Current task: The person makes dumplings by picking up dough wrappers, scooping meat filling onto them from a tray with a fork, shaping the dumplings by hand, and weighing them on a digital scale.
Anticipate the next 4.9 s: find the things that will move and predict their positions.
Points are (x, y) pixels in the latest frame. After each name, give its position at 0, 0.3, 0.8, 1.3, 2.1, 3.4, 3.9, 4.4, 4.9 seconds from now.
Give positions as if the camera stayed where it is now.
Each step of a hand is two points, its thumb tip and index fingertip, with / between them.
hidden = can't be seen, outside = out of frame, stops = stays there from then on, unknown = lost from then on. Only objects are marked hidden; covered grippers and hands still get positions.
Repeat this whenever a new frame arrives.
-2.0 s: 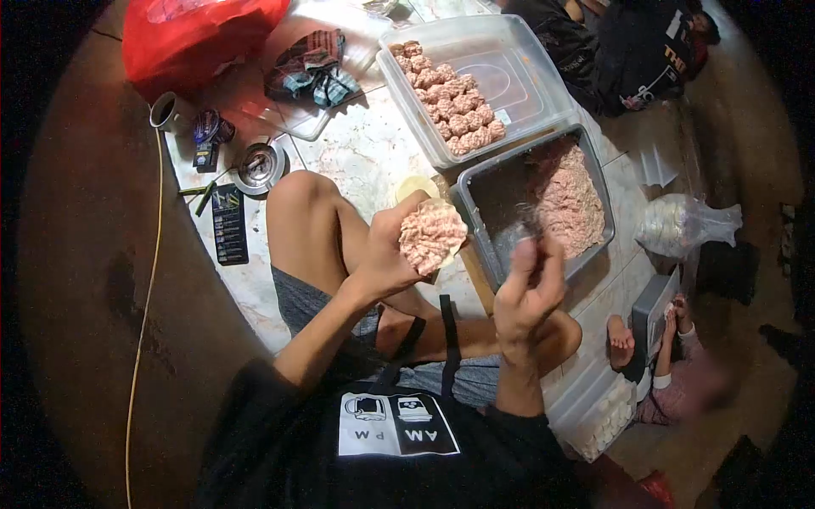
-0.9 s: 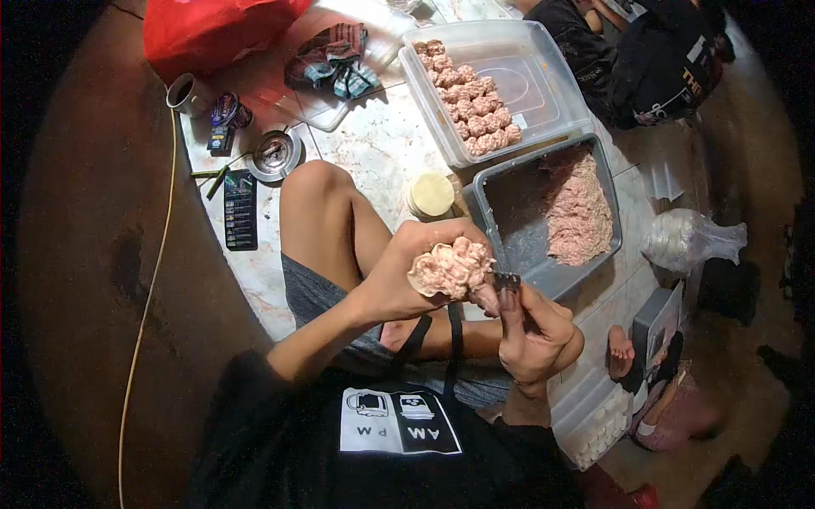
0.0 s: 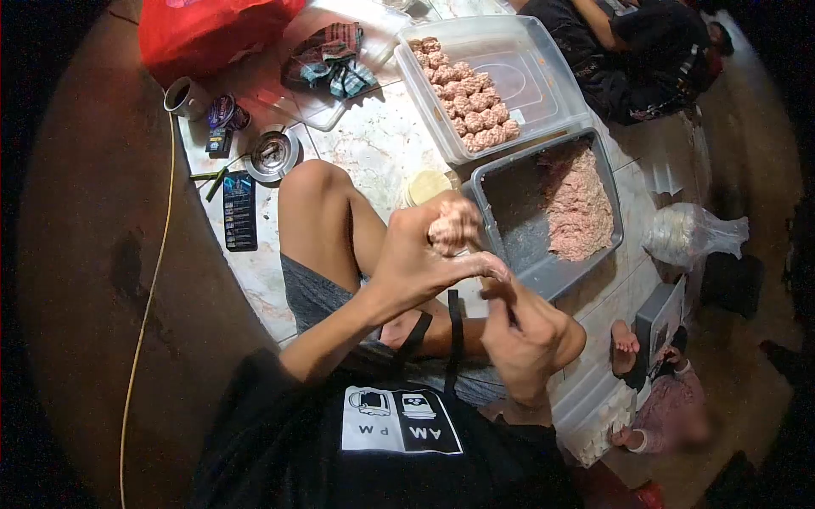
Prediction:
metal fork with blue handle: (499, 293) (509, 292) (511, 276) (606, 236) (561, 265) (539, 233) hidden hidden hidden
meat dumpling in round wrapper: (453, 228) (451, 234) (467, 243) (429, 226) (472, 247) (452, 237) stops
left hand: (501, 272)/(465, 235) (492, 263)/(460, 232) (477, 235)/(460, 225) (469, 251)/(453, 228) (489, 259)/(474, 240) (482, 250)/(463, 240) (453, 252)/(466, 233) (445, 254)/(458, 226) (443, 212)/(446, 196)
right hand: (504, 298)/(506, 273) (501, 278)/(504, 274) (517, 271)/(519, 274) (606, 226)/(608, 232) (554, 277)/(564, 273) (542, 237)/(547, 237) (550, 198)/(548, 198) (548, 192)/(549, 192) (541, 199)/(542, 198)

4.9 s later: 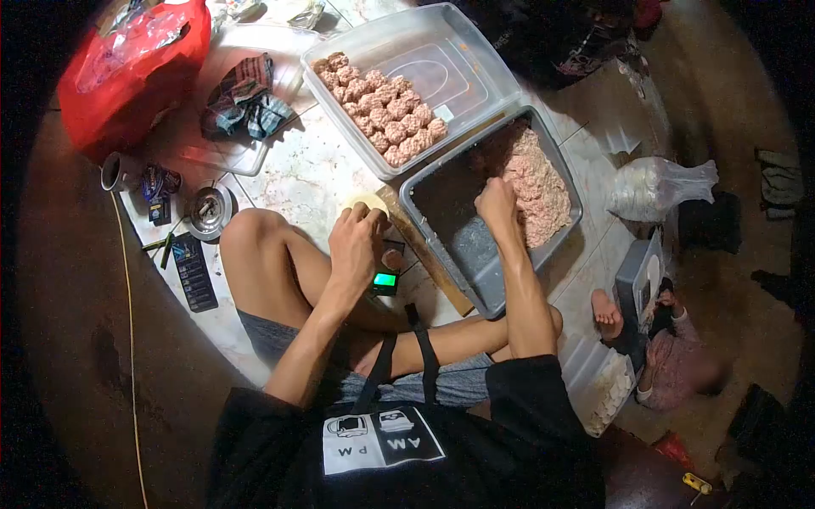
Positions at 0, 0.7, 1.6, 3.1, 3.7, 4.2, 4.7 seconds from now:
metal fork with blue handle: hidden (454, 212) (482, 249) (480, 283) (422, 277) (432, 305) (504, 219)
meat dumpling in round wrapper: hidden hidden (334, 194) (395, 232) (392, 249) (392, 283) (366, 234)
left hand: (381, 234)/(379, 218) (369, 229)/(374, 218) (305, 186)/(328, 179) (352, 206)/(416, 216) (370, 213)/(406, 238) (330, 235)/(406, 251) (338, 202)/(390, 207)
right hand: (486, 192)/(488, 191) (454, 214)/(448, 224) (485, 262)/(487, 245) (484, 293)/(488, 289) (433, 285)/(435, 279) (446, 320)/(453, 309) (510, 218)/(510, 218)

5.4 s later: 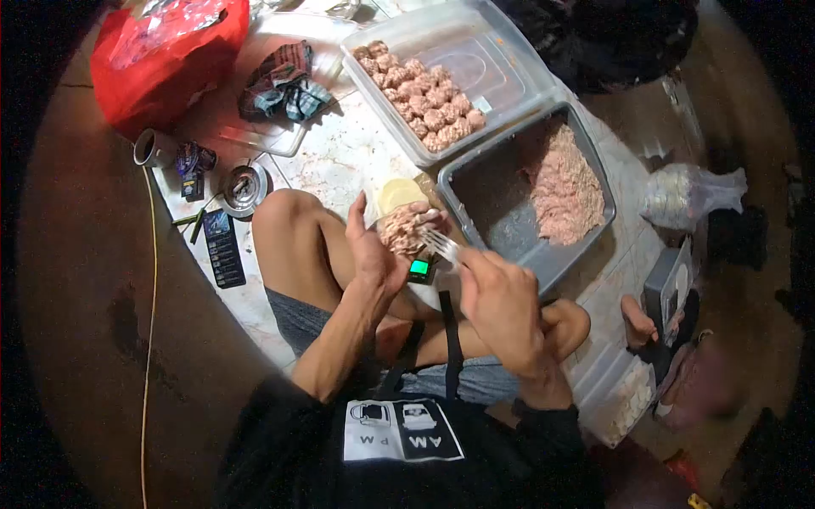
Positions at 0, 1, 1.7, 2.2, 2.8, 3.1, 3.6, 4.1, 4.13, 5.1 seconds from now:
metal fork with blue handle: (456, 256) (484, 224) (482, 283) (487, 302) (491, 287) (520, 264) (529, 270) (526, 265) (528, 266) (586, 222)
meat dumpling in round wrapper: (407, 229) (439, 264) (435, 256) (445, 267) (436, 252) (431, 234) (409, 238) (439, 248) (437, 250) (410, 239)
left hand: (360, 193)/(424, 201) (457, 285)/(452, 246) (481, 280)/(458, 247) (477, 288)/(460, 249) (484, 277)/(466, 248) (476, 260)/(448, 228) (460, 248)/(436, 239) (465, 267)/(446, 253) (464, 266)/(448, 253) (450, 247)/(426, 241)
right hand: (465, 266)/(464, 259) (480, 240)/(483, 251) (487, 293)/(481, 274) (483, 300)/(478, 288) (489, 299)/(481, 297) (515, 282)/(512, 288) (529, 287)/(535, 287) (539, 280)/(538, 277) (525, 283)/(524, 281) (587, 216)/(588, 216)

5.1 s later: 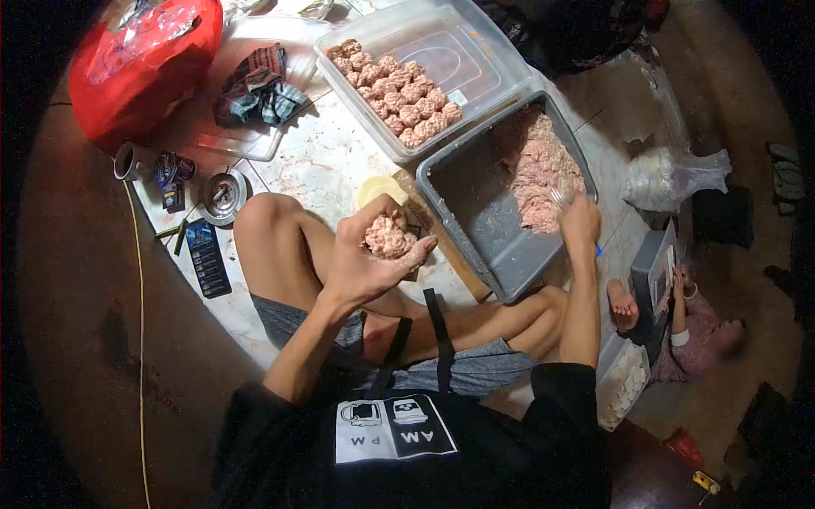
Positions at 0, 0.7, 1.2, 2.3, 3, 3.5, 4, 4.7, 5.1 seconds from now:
metal fork with blue handle: (568, 209) (517, 259) (496, 215) (474, 220) (474, 220) (474, 220) (474, 220) (531, 175) (526, 180)
meat dumpling in round wrapper: hidden hidden (395, 245) (409, 16) hidden hidden hidden hidden hidden
meat dumpling in round wrapper: (390, 237) (422, 237) (275, 217) (309, 216) (333, 183) hidden hidden hidden hidden
meat dumpling in round wrapper: hidden hidden hidden hidden hidden hidden hidden (434, 211) (419, 234)
left hand: (431, 242)/(406, 237) (443, 260)/(436, 235) (327, 191)/(309, 200) (354, 205)/(332, 210) (383, 208)/(336, 153) (334, 199)/(333, 181) (395, 217)/(397, 191) (432, 199)/(442, 198) (414, 213)/(433, 217)
right hand: (569, 203)/(570, 203) (520, 264)/(522, 257) (501, 218)/(501, 214) (389, 19)/(411, 30) (379, 130)/(355, 64) (346, 16)/(388, 30) (418, 48)/(427, 39) (528, 183)/(524, 183) (529, 174)/(525, 179)

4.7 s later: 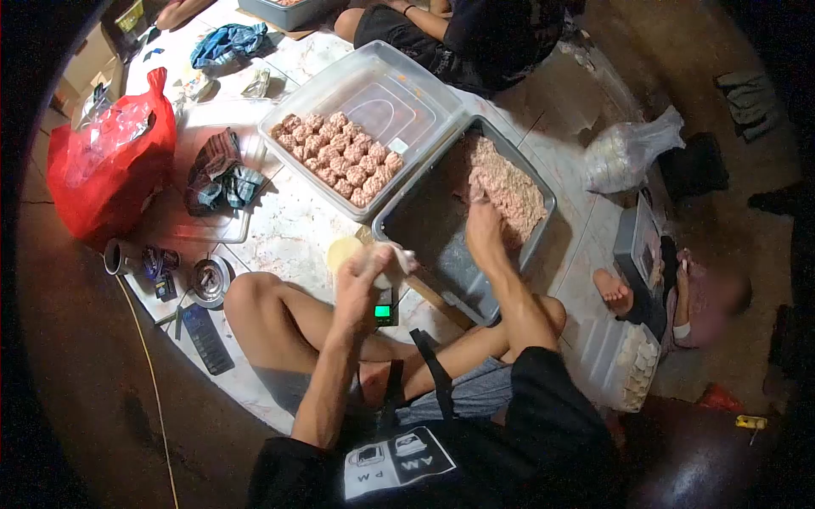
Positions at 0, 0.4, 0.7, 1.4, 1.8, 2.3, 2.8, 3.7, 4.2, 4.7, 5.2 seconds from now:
metal fork with blue handle: (479, 201) (477, 206) (465, 210) (411, 289) (400, 299) (370, 301) (371, 305) (393, 289) (487, 288) (457, 346) (471, 339)
meat dumpling in round wrapper: (390, 261) (383, 284) (345, 297) (385, 260) (357, 280) (353, 283) (352, 291) (383, 304) (382, 295) (409, 333) (401, 294)
left hand: (385, 252)/(395, 247) (373, 267)/(392, 266) (331, 275)/(351, 274) (352, 237)/(387, 239) (313, 260)/(362, 253) (308, 262)/(369, 260) (304, 260)/(364, 257) (345, 263)/(394, 276) (410, 301)/(400, 283) (423, 340)/(417, 306) (439, 321)/(408, 283)
right hand: (482, 208)/(478, 209) (480, 199)/(480, 203) (476, 215)/(475, 215) (430, 292)/(424, 280) (428, 307)/(424, 296) (403, 310)/(395, 299) (401, 307)/(393, 297) (398, 298)/(408, 291) (467, 286)/(468, 283) (446, 332)/(442, 326) (468, 331)/(468, 327)

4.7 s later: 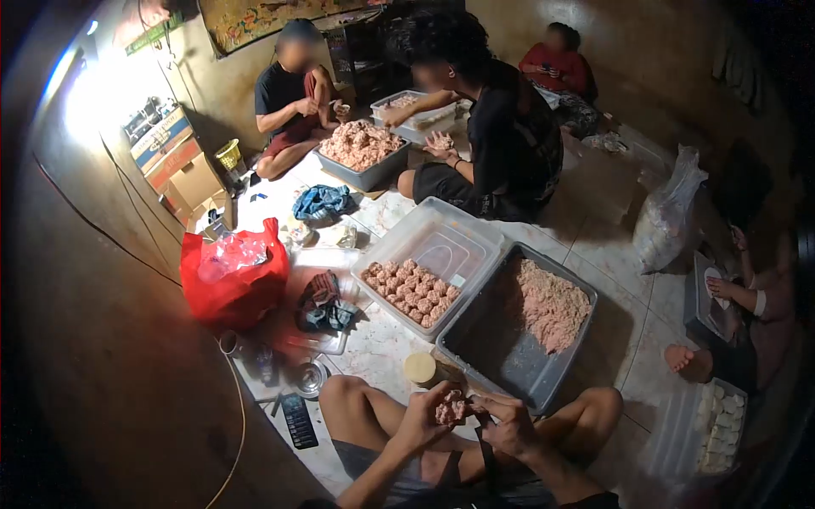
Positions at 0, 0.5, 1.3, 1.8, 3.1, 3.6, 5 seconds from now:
metal fork with blue handle: (474, 406) (474, 395) (479, 406) (468, 391) (492, 368) (481, 378) (481, 392)
meat dumpling in round wrapper: (450, 407) (438, 373) (440, 384) (447, 383) (436, 370) (453, 378) (462, 380)
left hand: (461, 413)/(455, 387) (466, 393)/(444, 366) (465, 390)/(447, 382) (452, 386)/(452, 379) (459, 374)/(450, 369) (460, 382)/(457, 373) (477, 367)/(467, 351)
right hand: (478, 406)/(474, 400) (490, 401)/(488, 396) (476, 415)/(470, 409) (478, 397)/(476, 396) (501, 373)/(504, 365) (491, 376)/(500, 375) (493, 397)/(498, 394)

